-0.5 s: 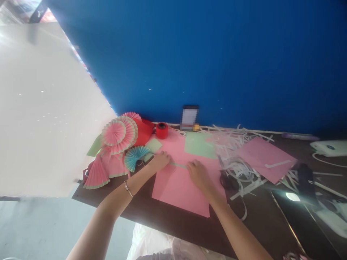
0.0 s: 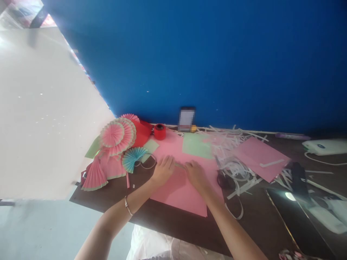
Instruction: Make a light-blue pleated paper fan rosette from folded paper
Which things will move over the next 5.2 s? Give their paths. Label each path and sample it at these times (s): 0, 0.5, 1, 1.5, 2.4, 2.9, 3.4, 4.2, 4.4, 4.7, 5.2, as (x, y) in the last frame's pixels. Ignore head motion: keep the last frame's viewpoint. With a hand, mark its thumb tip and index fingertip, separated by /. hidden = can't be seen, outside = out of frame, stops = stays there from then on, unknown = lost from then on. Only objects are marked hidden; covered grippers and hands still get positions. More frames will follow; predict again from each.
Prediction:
folded light-green paper strip: (178, 165) (179, 166) (179, 166) (179, 166) (180, 170) (173, 174) (173, 175) (177, 176) (177, 176) (176, 175) (177, 174)
left hand: (169, 166)/(174, 159) (177, 177)/(176, 164) (175, 178)/(176, 164) (176, 178)/(176, 164) (169, 170)/(174, 168) (165, 170)/(163, 175) (164, 171)/(163, 173) (168, 177)/(169, 178) (170, 179)/(170, 179) (169, 177)/(175, 177) (170, 177)/(174, 177)
right hand: (188, 168)/(186, 168) (187, 166)/(187, 169) (175, 176)/(176, 163) (187, 182)/(190, 169) (188, 172)/(186, 174) (185, 174)/(188, 184) (184, 176)/(186, 186) (190, 180)/(186, 183) (185, 181)/(181, 183) (184, 181)/(180, 182) (185, 179)/(180, 180)

